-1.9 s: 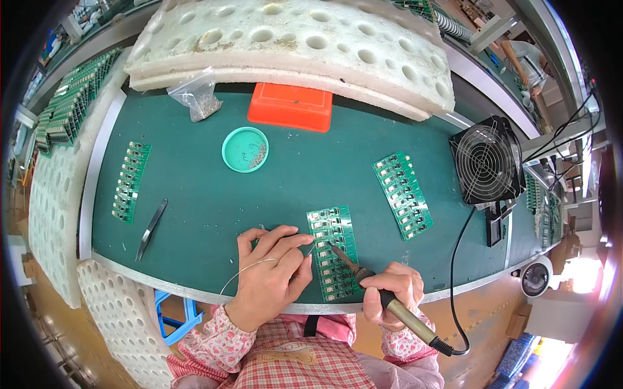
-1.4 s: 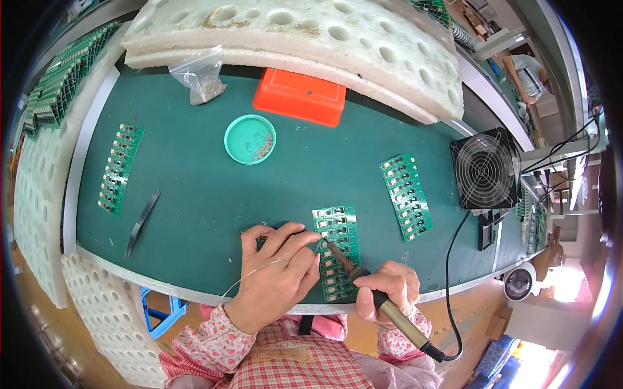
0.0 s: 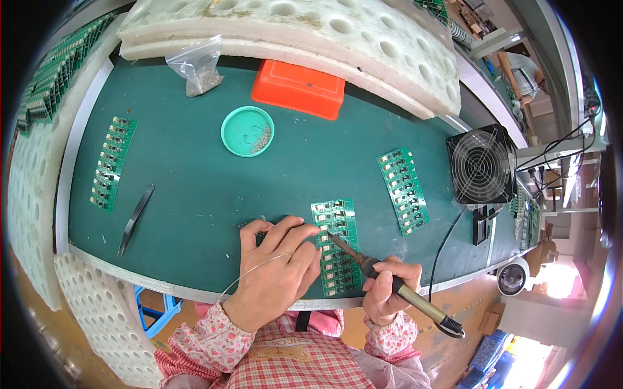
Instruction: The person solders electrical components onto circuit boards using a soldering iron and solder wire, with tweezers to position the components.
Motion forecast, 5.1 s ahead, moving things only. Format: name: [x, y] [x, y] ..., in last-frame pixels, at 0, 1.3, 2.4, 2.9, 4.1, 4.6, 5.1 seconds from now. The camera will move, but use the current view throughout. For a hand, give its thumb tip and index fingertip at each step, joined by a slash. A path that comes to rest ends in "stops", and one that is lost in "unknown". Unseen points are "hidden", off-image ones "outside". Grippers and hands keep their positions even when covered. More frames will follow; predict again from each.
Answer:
soldering iron: [386, 278] [384, 277] [393, 282] [390, 278] [359, 287] [390, 272] [384, 269]
solder wire: [268, 261] hidden [265, 258] [261, 247] stops
right hand: [376, 272]/[382, 266] [379, 270]/[380, 265] [391, 274]/[390, 269] [374, 269]/[383, 261] [340, 266]/[349, 268] [379, 261]/[385, 259] [370, 256]/[378, 255]

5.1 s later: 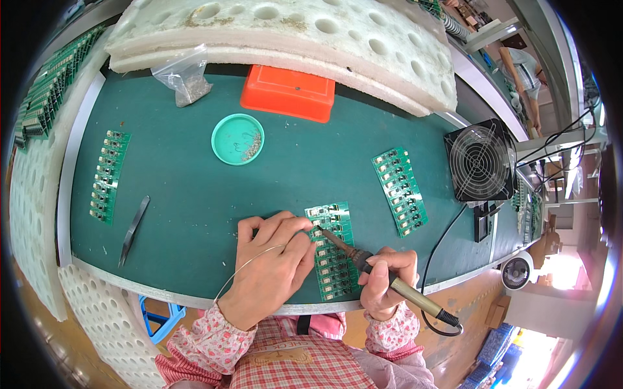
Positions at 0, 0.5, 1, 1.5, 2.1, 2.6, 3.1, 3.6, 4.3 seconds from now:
soldering iron: [382, 273] [376, 282] [382, 273] [384, 270] [383, 275] [490, 272] [495, 248] [340, 291] [390, 289]
solder wire: [261, 252] [261, 253] [261, 251] [262, 251] [256, 250] [248, 242] [235, 258] [268, 299] [249, 259]
left hand: [309, 245]/[299, 250] [308, 246]/[299, 250] [309, 246]/[300, 250] [308, 245]/[300, 249] [304, 251]/[292, 256] [300, 256]/[290, 248] [270, 249]/[269, 253] [305, 303]/[302, 303] [291, 255]/[285, 261]
right hand: [368, 261]/[376, 260] [359, 270]/[370, 267] [375, 260]/[378, 260] [384, 253]/[382, 256] [371, 253]/[375, 259] [496, 262]/[493, 260] [493, 230]/[494, 226] [332, 302]/[321, 286] [370, 281]/[381, 274]

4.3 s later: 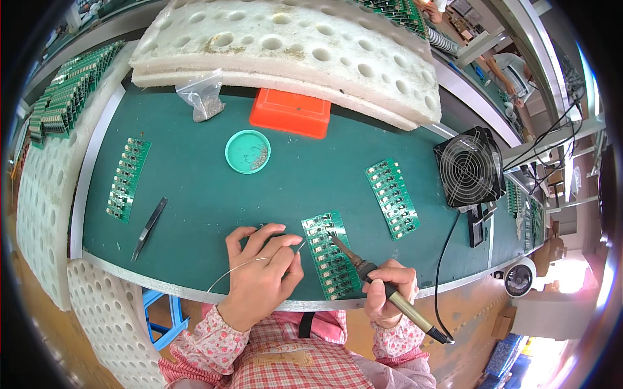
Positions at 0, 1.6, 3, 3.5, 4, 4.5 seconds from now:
soldering iron: [385, 286] [378, 272] [377, 278] [367, 275] [358, 280] [365, 279]
right hand: [365, 279]/[375, 272] [369, 261]/[374, 262] [357, 266]/[371, 261] [345, 262]/[360, 260] [337, 265]/[350, 263] [346, 263]/[358, 264]

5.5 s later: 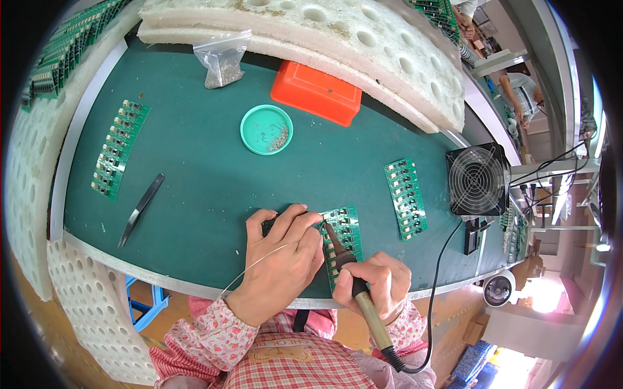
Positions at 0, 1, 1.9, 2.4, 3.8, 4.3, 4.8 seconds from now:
soldering iron: [358, 286] [390, 269] [401, 276] [373, 258] [390, 265] stops
solder wire: [272, 251] [270, 249] [267, 246] [260, 244] [248, 231] [239, 230] [236, 225]
green circuit board panel: [343, 251] [343, 251] [343, 251] [345, 244] [307, 234] [301, 231] [295, 228]
left hand: [311, 243]/[310, 244] [313, 241]/[309, 244] [311, 239]/[306, 245] [306, 245]/[299, 254] [280, 228]/[285, 233] [274, 223]/[284, 227] [269, 218]/[279, 220]
right hand: [340, 264]/[351, 268] [385, 255]/[386, 254] [396, 266]/[397, 262] [333, 270]/[384, 236] [362, 275]/[397, 242] [370, 277]/[399, 239] [371, 273]/[398, 239]

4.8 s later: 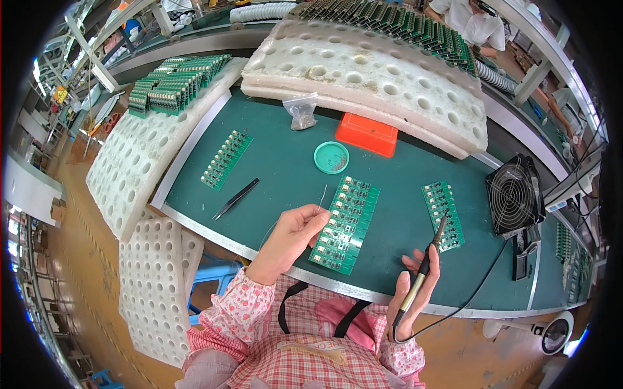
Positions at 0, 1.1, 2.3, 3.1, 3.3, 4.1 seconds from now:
soldering iron: [424, 268] [424, 270] [435, 266] [433, 258] [400, 276] [411, 273]
solder wire: [304, 218] [293, 218] [206, 152] [245, 216] [257, 222] [253, 258]
green circuit board panel: [346, 225] [336, 224] [235, 161] [227, 159] stops
green circuit board panel: [444, 216] [444, 216] [444, 216] [410, 235] [379, 260] [375, 265]
left hand: [327, 214]/[335, 221] [318, 214]/[326, 220] [217, 153]/[215, 151] [275, 212]/[277, 213] [293, 225]/[288, 228] [274, 258]/[281, 244]
right hand: [404, 271]/[433, 248] [407, 274]/[433, 251] [418, 269]/[441, 247] [407, 263]/[440, 235] [367, 285]/[405, 258] [392, 283]/[398, 277]

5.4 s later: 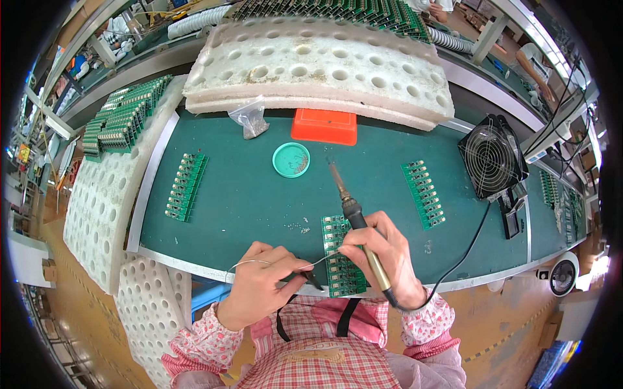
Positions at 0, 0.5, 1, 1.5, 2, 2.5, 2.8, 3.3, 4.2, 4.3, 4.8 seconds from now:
soldering iron: [362, 231] [367, 250] [372, 246] [374, 248] [375, 248] [373, 247] [372, 246] [371, 246] [371, 245] [371, 245] [386, 247]
solder wire: [282, 267] [266, 251] [236, 222] [240, 224] [240, 225] [242, 225] [243, 225] [241, 225] [297, 220] [298, 221] [300, 228]
black tweezers: [297, 272] [270, 258] [235, 224] [238, 225] [238, 226] [240, 227] [240, 227] [239, 227] [307, 218] [307, 219] [309, 225]
left hand: [299, 276]/[305, 266] [292, 264]/[292, 250] [253, 229]/[252, 222] [254, 230]/[254, 221] [254, 230]/[255, 221] [258, 230]/[257, 221] [256, 230]/[257, 221] [255, 230]/[255, 222] [317, 227]/[317, 219] stops
right hand: [339, 255]/[345, 243] [348, 274]/[352, 248] [355, 272]/[357, 245] [355, 272]/[357, 246] [355, 273]/[358, 247] [356, 272]/[357, 245] [355, 271]/[357, 245] [354, 271]/[356, 244] [353, 271]/[358, 239] [352, 271]/[358, 239] [360, 270]/[371, 242]

